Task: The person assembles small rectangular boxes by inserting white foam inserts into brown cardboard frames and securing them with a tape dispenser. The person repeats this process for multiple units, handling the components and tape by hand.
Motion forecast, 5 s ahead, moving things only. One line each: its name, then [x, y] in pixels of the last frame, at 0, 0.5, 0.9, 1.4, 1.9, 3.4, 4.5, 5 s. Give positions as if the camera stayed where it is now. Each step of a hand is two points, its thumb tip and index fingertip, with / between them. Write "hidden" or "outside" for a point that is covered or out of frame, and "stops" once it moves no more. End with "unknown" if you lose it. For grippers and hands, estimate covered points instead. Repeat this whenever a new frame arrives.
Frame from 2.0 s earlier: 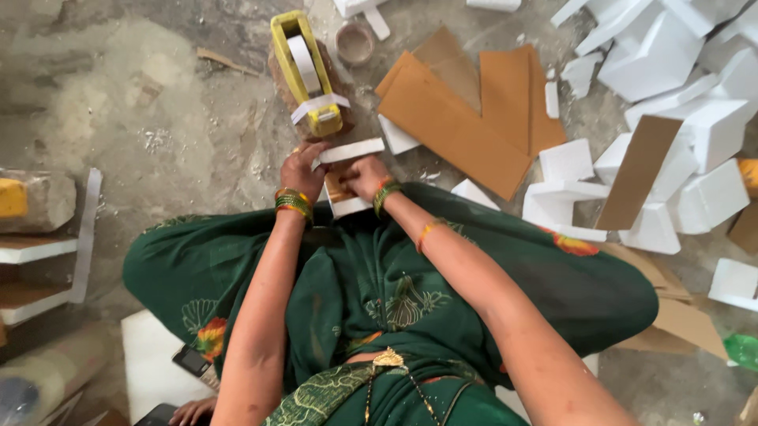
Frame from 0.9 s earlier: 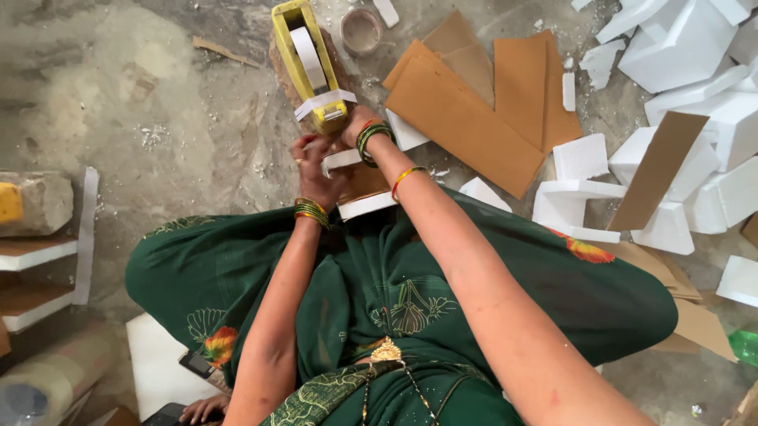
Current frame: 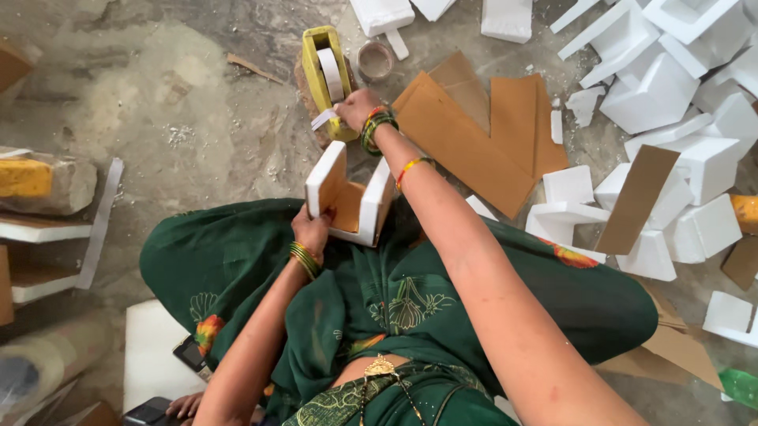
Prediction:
white foam U-insert wrapped in brown cardboard: [348, 199] [338, 176] [341, 174] [343, 175] [352, 199] [403, 233] hidden hidden
brown cardboard strip: [514, 123] [514, 123] [514, 123] [514, 123] [514, 123] [514, 123] [514, 123] [524, 103]
left hand: [332, 211]/[326, 198] [330, 198]/[319, 192] [334, 202]/[332, 195] [337, 203]/[323, 189] [343, 231]/[329, 211] [387, 275]/[412, 282] [168, 244]/[145, 239] [162, 241]/[141, 233]
right hand: [337, 104]/[343, 108] [343, 252]/[344, 242] [366, 205]/[364, 200] [374, 115]/[364, 123] [334, 145]/[337, 151] [394, 225]/[398, 182] [498, 132]/[499, 129] [466, 117]/[491, 91]

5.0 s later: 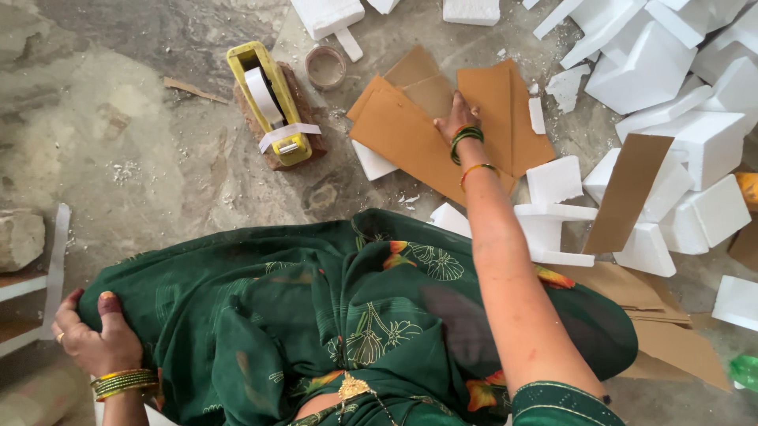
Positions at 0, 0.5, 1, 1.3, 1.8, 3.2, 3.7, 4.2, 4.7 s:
white U-shaped foam insert: [550, 231] [550, 231] [550, 231] [550, 231] [550, 231] [399, 184] [372, 192] [377, 187] [380, 184]
brown cardboard strip: [487, 112] [439, 105] [445, 135] [350, 240] [312, 215] [242, 213] [275, 257] [369, 194] [375, 195]
narrow brown cardboard strip: [628, 194] [628, 194] [628, 194] [628, 194] [627, 179] [451, 78] stops
left hand: [109, 307]/[85, 301] [110, 312]/[86, 306] [232, 251]/[226, 228] [326, 248]/[331, 232] [288, 232]/[292, 217] [234, 233]/[232, 216] [272, 230]/[280, 216] [362, 181]/[348, 155] [366, 183]/[357, 166]
right hand: [437, 122]/[459, 92] [453, 108]/[463, 103] [508, 91]/[511, 87] [407, 177]/[413, 160] [581, 212]/[581, 186] [442, 158]/[453, 146] [399, 160]/[402, 146] [396, 176]/[402, 182] [388, 187]/[398, 184]

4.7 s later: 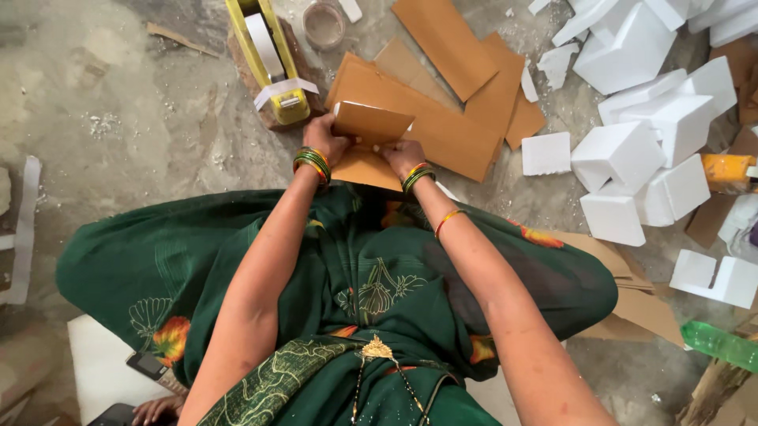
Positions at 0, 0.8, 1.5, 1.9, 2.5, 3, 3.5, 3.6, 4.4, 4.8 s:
white U-shaped foam insert: [370, 140] [364, 140] [301, 174] [298, 176] [295, 166] [304, 172] [298, 175] stops
brown cardboard strip: [370, 144] [360, 146] [303, 178] [301, 181] [299, 168] [309, 173] [305, 178] [304, 180] stops
left hand: [355, 139]/[346, 122] [342, 127]/[327, 111] [273, 163]/[257, 138] [281, 171]/[261, 128] [277, 160]/[264, 144] [287, 165]/[265, 146] [293, 173]/[271, 149] [295, 177]/[276, 151] [286, 169]/[274, 150] [289, 171]/[271, 138]
right hand: [376, 146]/[384, 144] [371, 129]/[402, 123] [304, 161]/[318, 148] [306, 167]/[332, 150] [317, 148]/[332, 133] [328, 160]/[334, 148] [318, 166]/[318, 164] [319, 167]/[317, 166] [316, 165]/[320, 148] [293, 164]/[286, 139]

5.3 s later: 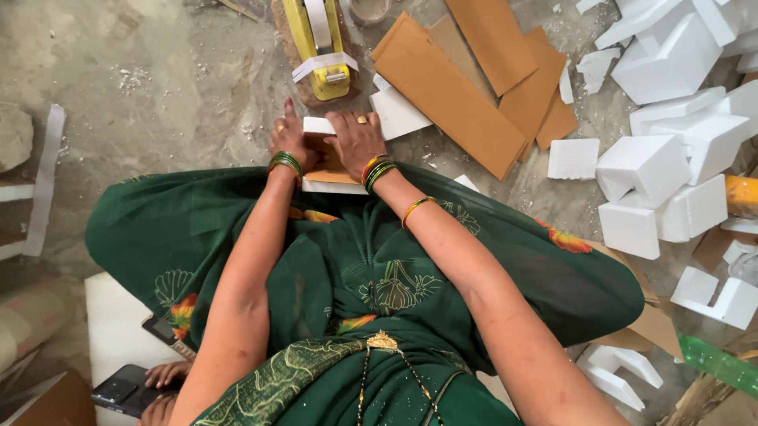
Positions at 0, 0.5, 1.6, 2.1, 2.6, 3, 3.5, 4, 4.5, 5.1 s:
brown cardboard strip: [328, 160] [338, 155] [337, 150] [335, 154] [333, 155] [333, 159] [328, 156] [336, 152] [329, 147] [329, 140]
left hand: [323, 157]/[284, 97] [324, 155]/[290, 105] [314, 153]/[300, 138] [309, 144]/[303, 141] [311, 158]/[299, 150] [304, 162]/[287, 136] [299, 155]/[287, 135] [317, 131]/[313, 120] [315, 132]/[305, 120] [349, 185]/[337, 154]
right hand: [327, 136]/[330, 112] [345, 194]/[335, 173] [348, 161]/[368, 144] [347, 153]/[363, 129] [343, 162]/[364, 154] [346, 168]/[360, 153] [337, 141]/[345, 122] [341, 135]/[352, 122] [329, 126]/[331, 101] [333, 123]/[336, 100]

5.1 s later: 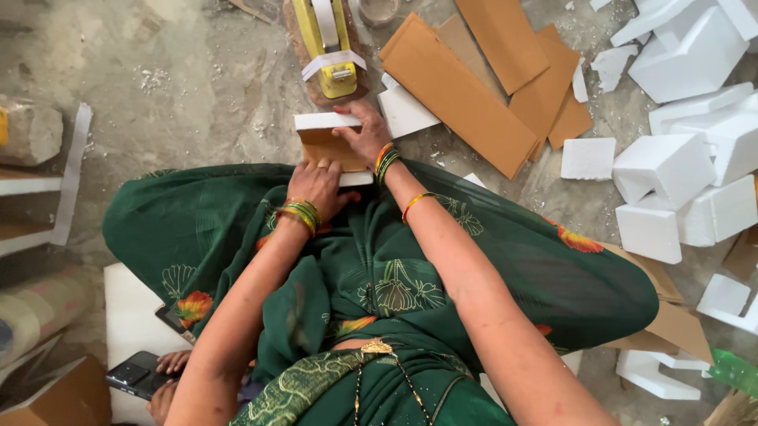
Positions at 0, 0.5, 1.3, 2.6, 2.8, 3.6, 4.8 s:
white U-shaped foam insert: [334, 149] [332, 147] [337, 143] [251, 117] [286, 135] [313, 146] [314, 161]
brown cardboard strip: [329, 148] [332, 146] [347, 139] [242, 109] [281, 123] [317, 141] [315, 165]
long brown cardboard strip: [459, 97] [459, 97] [459, 97] [345, 114] [365, 179] [316, 163] [289, 153]
left hand: [349, 194]/[336, 162] [332, 177]/[336, 165] [359, 146]/[339, 98] [191, 115]/[166, 81] [245, 126]/[226, 94] [294, 135]/[279, 115] [291, 145]/[271, 122]
right hand: [334, 130]/[337, 107] [357, 181]/[353, 167] [374, 167]/[361, 152] [385, 101]/[388, 93] [345, 117]/[346, 116] [378, 184]/[384, 183] [348, 182]/[329, 176]

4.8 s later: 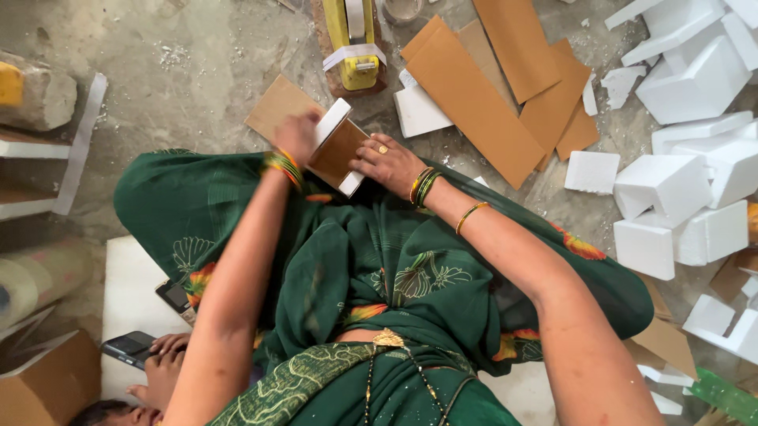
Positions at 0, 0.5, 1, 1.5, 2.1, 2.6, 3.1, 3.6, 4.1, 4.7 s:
white U-shaped foam insert: [336, 147] [338, 148] [359, 136] [370, 120] [364, 122] [362, 124] [362, 124] [357, 125] [358, 126] [367, 124]
brown cardboard strip: [338, 150] [342, 151] [362, 138] [372, 121] [362, 123] [359, 124] [360, 125] [354, 125] [356, 126] [370, 128]
long brown cardboard strip: [314, 136] [321, 138] [359, 143] [371, 154] [364, 134] [362, 136] [365, 134] [358, 136] [358, 133] [368, 137]
left hand: [314, 130]/[297, 105] [303, 85]/[293, 109] [349, 123]/[352, 102] [356, 95]/[359, 84] [330, 84]/[340, 87] [324, 78]/[338, 86] [328, 85]/[341, 86] [326, 74]/[334, 77] [325, 86]/[334, 78] [364, 109]/[372, 81]
right hand: [371, 168]/[352, 161] [375, 169]/[354, 163] [374, 173]/[357, 157] [393, 112]/[407, 78] [385, 99]/[396, 67] [376, 109]/[389, 73] [373, 94]/[385, 71] [369, 102]/[382, 74] [370, 107]/[373, 82] [376, 104]/[384, 66]

